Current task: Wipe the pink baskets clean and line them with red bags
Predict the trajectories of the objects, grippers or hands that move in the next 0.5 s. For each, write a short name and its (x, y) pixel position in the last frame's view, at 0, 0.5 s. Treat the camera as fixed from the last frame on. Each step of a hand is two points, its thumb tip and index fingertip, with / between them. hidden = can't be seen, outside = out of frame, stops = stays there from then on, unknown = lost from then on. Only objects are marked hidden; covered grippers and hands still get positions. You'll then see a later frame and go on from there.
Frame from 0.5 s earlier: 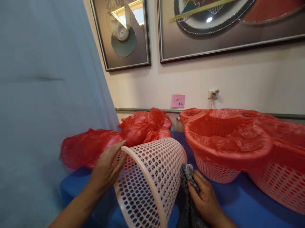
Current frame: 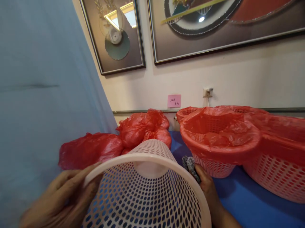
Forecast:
pale pink perforated basket: (143, 181) (134, 185)
dark gray cleaning cloth: (190, 168) (192, 196)
right hand: (190, 174)/(186, 169) (192, 168)/(192, 158)

